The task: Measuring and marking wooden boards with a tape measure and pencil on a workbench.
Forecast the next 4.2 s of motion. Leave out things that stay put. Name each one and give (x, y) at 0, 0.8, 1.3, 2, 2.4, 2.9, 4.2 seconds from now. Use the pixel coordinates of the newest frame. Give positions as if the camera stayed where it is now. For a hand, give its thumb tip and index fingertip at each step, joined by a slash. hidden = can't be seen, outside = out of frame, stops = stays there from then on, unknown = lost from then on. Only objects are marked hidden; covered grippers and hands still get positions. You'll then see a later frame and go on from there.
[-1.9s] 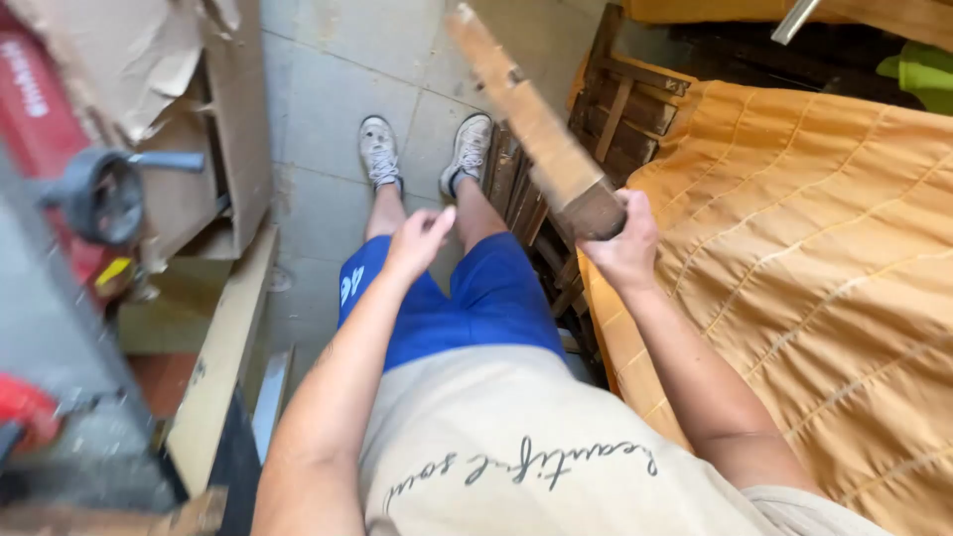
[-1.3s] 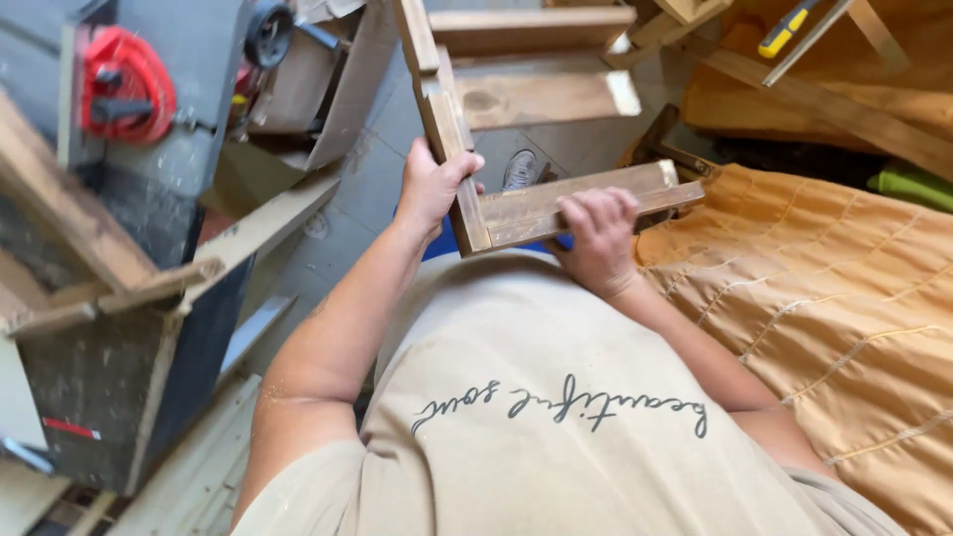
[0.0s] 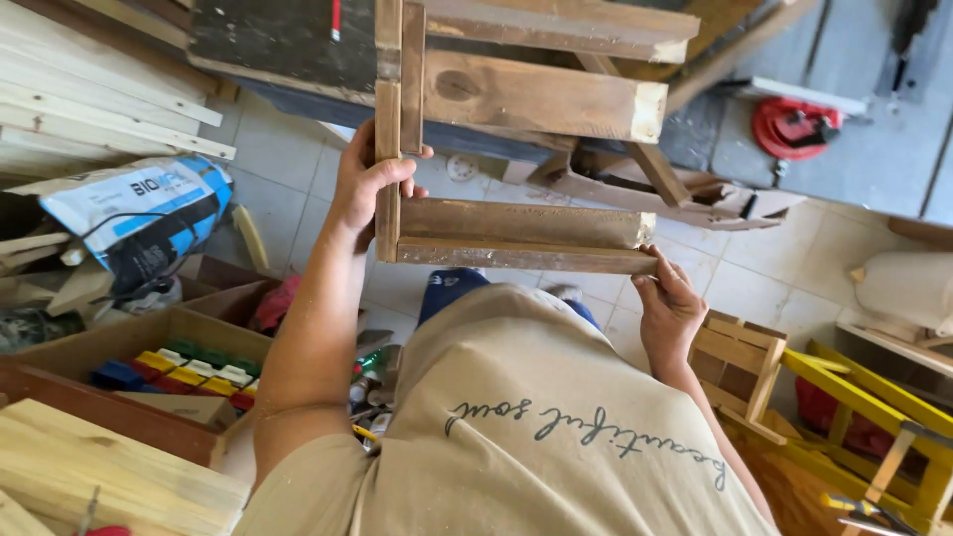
brown wooden slatted frame: (514, 104) outside outside outside outside outside outside
brown wooden slatted frame: (685, 74) (685, 74) (685, 74) (685, 74) (675, 45) (693, 51) (676, 78)
red pencil: (335, 18) (335, 18) (335, 18) outside (332, 33) (315, 27) (296, 80)
left hand: (413, 163)/(404, 126) (374, 44)/(373, 27) outside/(346, 59) outside (348, 37)/(325, 44) (330, 30)/(307, 37) (321, 90)/(308, 82)
right hand: (634, 276)/(657, 252) (580, 127)/(598, 103) (536, 117)/(556, 100) (518, 123)/(537, 105) (585, 102)/(608, 63) (609, 85)/(632, 66) (509, 124)/(524, 115)

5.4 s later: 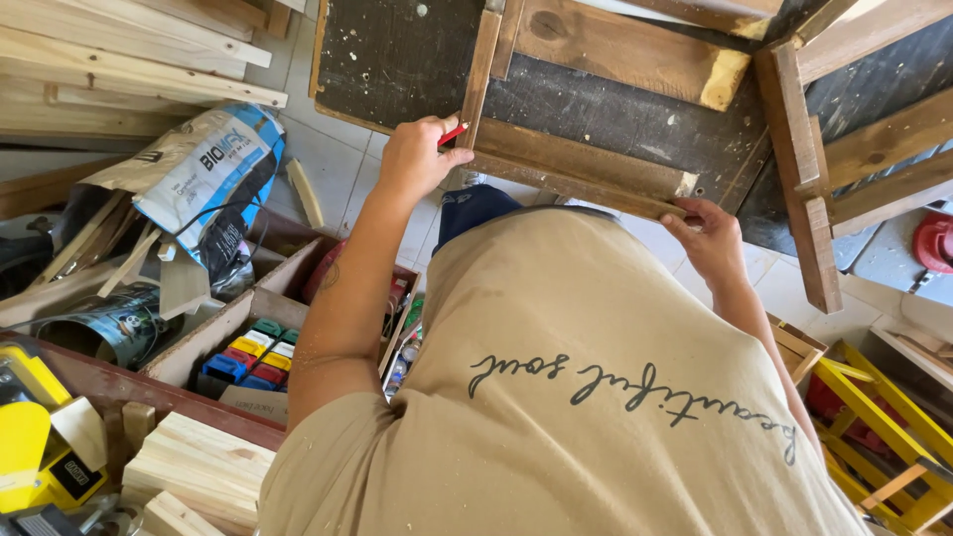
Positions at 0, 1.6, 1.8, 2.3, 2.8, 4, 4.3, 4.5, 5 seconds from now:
red pencil: (451, 136) hidden (506, 152) (576, 280) (530, 266) (431, 117) (433, 108) (433, 108) (428, 116)
yellow and black tape measure: hidden hidden (560, 177) (638, 330) (623, 322) (600, 210) (571, 200) (557, 194) (557, 190)
left hand: (471, 155)/(456, 125) (491, 12)/outside (548, 207)/(562, 147) (617, 309)/(610, 281) (562, 296)/(551, 280) (455, 130)/(456, 137) stops
right hand: (661, 218)/(679, 202) (637, 262)/(649, 250) (620, 264)/(653, 216) (607, 350)/(600, 278) (586, 333)/(589, 281) (592, 169)/(599, 179) (552, 160)/(557, 167) (540, 154)/(545, 162) (541, 151)/(548, 165)

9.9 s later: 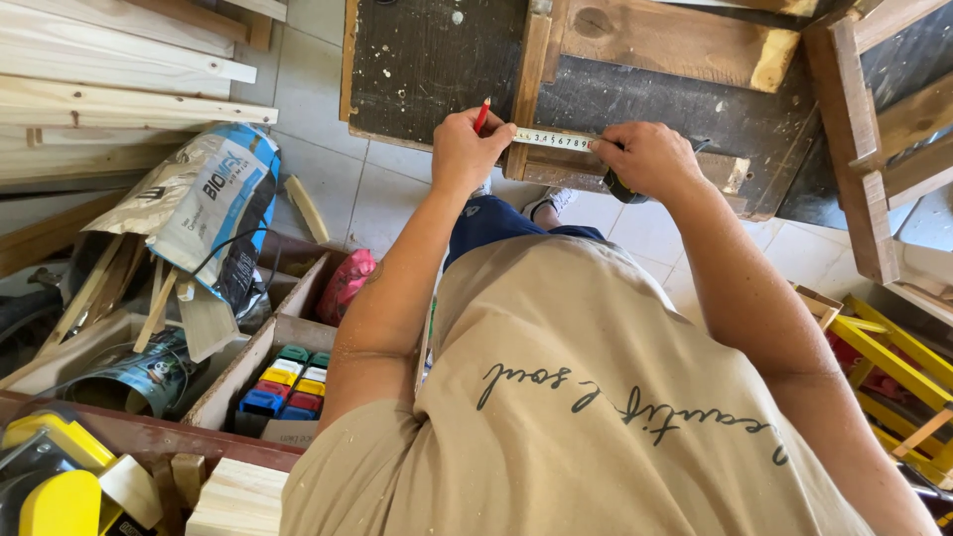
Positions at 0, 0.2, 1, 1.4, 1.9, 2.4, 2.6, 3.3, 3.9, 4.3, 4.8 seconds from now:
red pencil: (481, 118) (481, 117) (477, 171) (469, 184) (510, 197) (645, 225) (652, 217) (659, 225) (652, 226) (651, 228) (706, 260)
yellow and black tape measure: (624, 186) (623, 186) (629, 235) (629, 250) (643, 278) (784, 306) (810, 290) (809, 250) (813, 248) (808, 245) (839, 284)
left hand: (511, 127)/(508, 134) (511, 127)/(507, 135) (513, 186)/(510, 180) (501, 196)/(501, 189) (547, 212)/(541, 204) (668, 231)/(665, 225) (666, 217)/(668, 187) (657, 223)/(671, 181) (652, 222)/(664, 179) (652, 224)/(664, 176) (732, 270)/(721, 253)
right hand: (595, 145)/(599, 154) (597, 144)/(601, 156) (596, 197)/(605, 207) (601, 210)/(608, 221) (620, 237)/(622, 245) (762, 267)/(755, 272) (793, 254)/(787, 264) (788, 215)/(785, 226) (790, 212)/(787, 225) (784, 212)/(779, 222) (789, 254)/(789, 257)

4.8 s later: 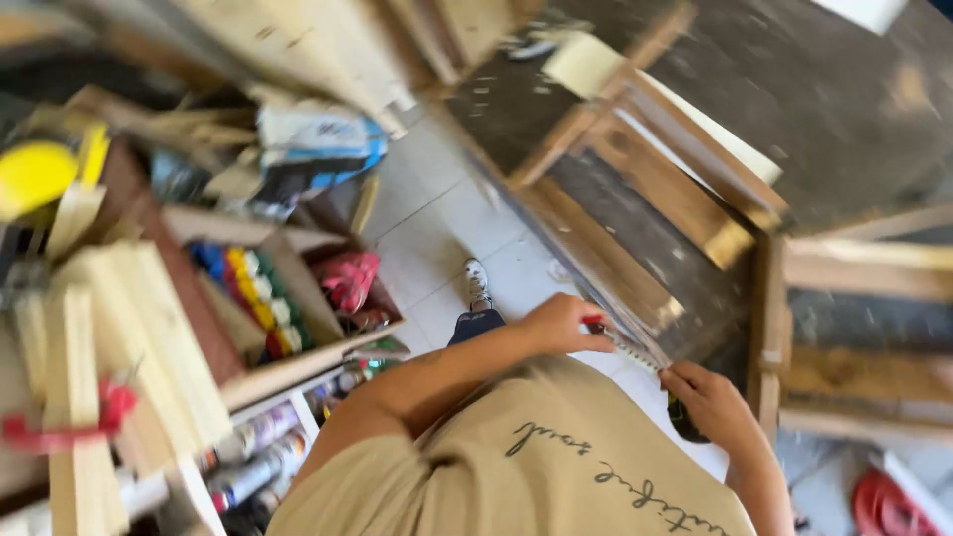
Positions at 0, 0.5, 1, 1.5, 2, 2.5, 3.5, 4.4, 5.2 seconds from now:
red pencil: (594, 328) (414, 270) (294, 304) (309, 406) (240, 493) (199, 488) (181, 518) (163, 534) (166, 535)
yellow and black tape measure: (686, 418) (527, 312) (402, 275) (366, 339) (148, 425) (69, 485) outside outside outside
left hand: (608, 344)/(609, 333) (440, 288)/(432, 294) (325, 307)/(322, 306) (317, 373)/(310, 371) (218, 470)/(213, 474) (164, 487)/(165, 489) (157, 519)/(149, 518) (147, 535)/(143, 528) outside/(148, 530)
right hand: (662, 375)/(664, 387) (506, 286)/(527, 301) (385, 269)/(410, 271) (328, 348)/(347, 346) (150, 477)/(144, 453) (113, 526)/(96, 505) outside outside outside

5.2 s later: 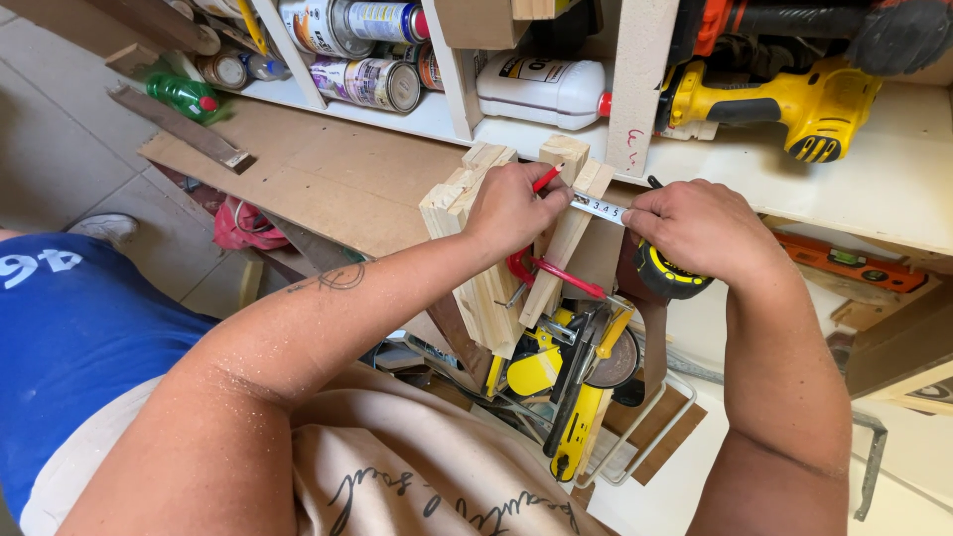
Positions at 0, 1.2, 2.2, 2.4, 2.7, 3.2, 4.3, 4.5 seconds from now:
red pencil: (545, 179) (545, 174) (540, 200) (537, 204) (534, 204) (512, 210) (378, 183) (93, 82)
yellow and black tape measure: (672, 266) (668, 274) (655, 287) (653, 291) (653, 291) (654, 292) (540, 288) (406, 220)
left hand: (561, 194)/(561, 199) (561, 197)/(564, 198) (551, 222)/(553, 220) (550, 226)/(551, 224) (548, 226)/(549, 226) (528, 230)/(528, 231) (427, 235)/(425, 209) (206, 170)/(175, 158)
right hand: (628, 218)/(636, 245) (629, 222)/(631, 248) (619, 241)/(617, 263) (617, 246)/(616, 269) (616, 246)/(616, 269) (615, 245)/(615, 268) (486, 234)/(502, 258) (328, 162)/(353, 189)

